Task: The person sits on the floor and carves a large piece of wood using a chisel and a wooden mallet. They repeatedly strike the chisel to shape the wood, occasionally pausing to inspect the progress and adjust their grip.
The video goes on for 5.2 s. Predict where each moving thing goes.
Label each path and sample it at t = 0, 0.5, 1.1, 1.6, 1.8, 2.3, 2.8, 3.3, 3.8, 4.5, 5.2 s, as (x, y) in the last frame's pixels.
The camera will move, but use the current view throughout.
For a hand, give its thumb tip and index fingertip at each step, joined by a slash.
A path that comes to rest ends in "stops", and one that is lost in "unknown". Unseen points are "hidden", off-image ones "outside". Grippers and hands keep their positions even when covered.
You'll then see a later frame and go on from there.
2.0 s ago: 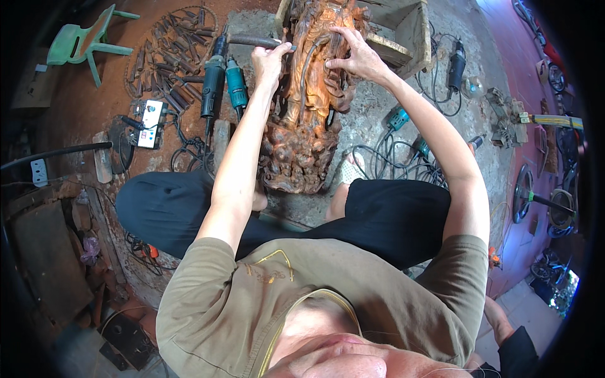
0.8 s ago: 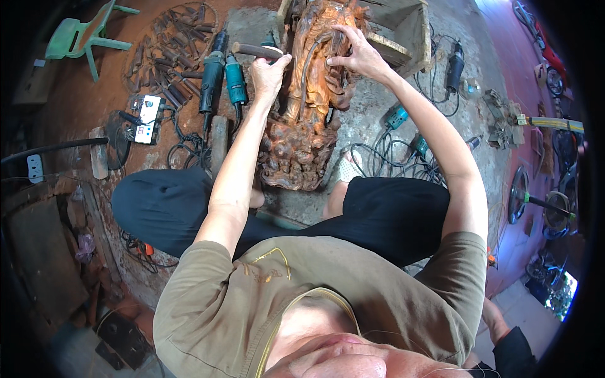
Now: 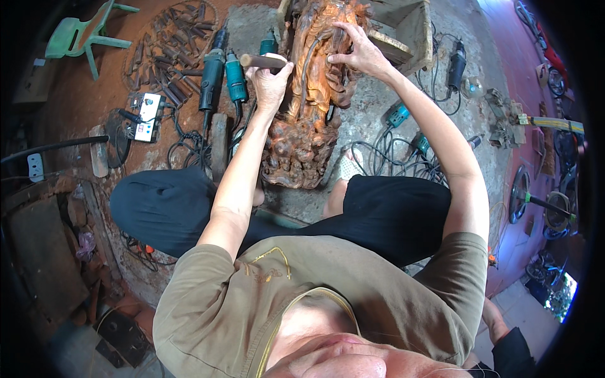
wooden-handled carving chisel: (266, 62) (261, 62) (264, 61) (266, 77) (259, 69) (262, 73) (267, 69) (259, 67) (259, 72) (258, 83) (262, 81)
left hand: (290, 64)/(284, 64) (289, 67)/(282, 66) (289, 65)/(283, 63) (290, 73)/(284, 71) (290, 69)/(283, 66) (292, 74)/(285, 72) (292, 60)/(288, 60) (273, 58)/(271, 53) (277, 66)/(276, 59) (275, 76)/(275, 70) (280, 74)/(278, 66)

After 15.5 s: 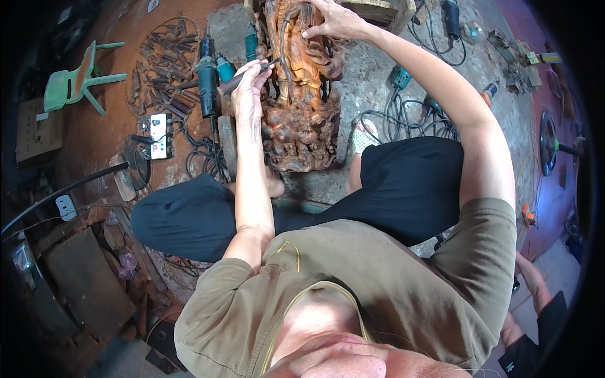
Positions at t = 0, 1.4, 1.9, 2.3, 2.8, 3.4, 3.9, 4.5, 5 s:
wooden-handled carving chisel: (244, 78) (271, 71) (276, 79) (266, 72) (279, 80) (265, 74) (279, 82) (281, 81) (282, 68)
left hand: (256, 68)/(257, 61) (290, 64)/(285, 59) (290, 64)/(283, 60) (288, 62)/(281, 62) (295, 68)/(287, 69) (286, 64)/(279, 63) (296, 70)/(290, 67) (303, 70)/(296, 66) (297, 61)/(293, 54)

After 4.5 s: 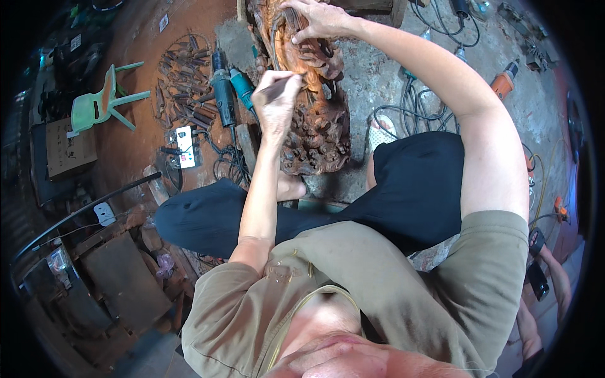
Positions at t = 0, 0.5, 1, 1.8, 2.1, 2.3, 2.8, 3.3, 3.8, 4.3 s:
wooden-handled carving chisel: (277, 90) (277, 77) (273, 73) (276, 70) (277, 74) (263, 69) (248, 53) (240, 55) (248, 60) (255, 70)
left hand: (296, 76)/(289, 73) (291, 68)/(285, 61) (290, 65)/(285, 55) (292, 69)/(290, 59) (294, 66)/(289, 56) (282, 67)/(277, 57) (265, 49)/(256, 43) (259, 47)/(252, 44) (267, 54)/(260, 50) (273, 63)/(267, 57)

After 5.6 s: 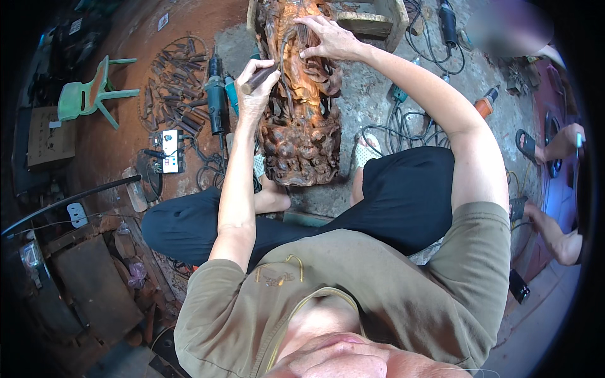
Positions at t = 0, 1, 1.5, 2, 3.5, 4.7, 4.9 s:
wooden-handled carving chisel: (260, 77) (254, 72) (254, 71) (257, 71) (268, 72) (278, 87) (271, 80)
left hand: (277, 70)/(272, 65) (271, 69)/(267, 63) (270, 67)/(267, 62) (275, 64)/(269, 58) (283, 67)/(278, 63) (291, 81)/(286, 75) (289, 76)/(282, 71)

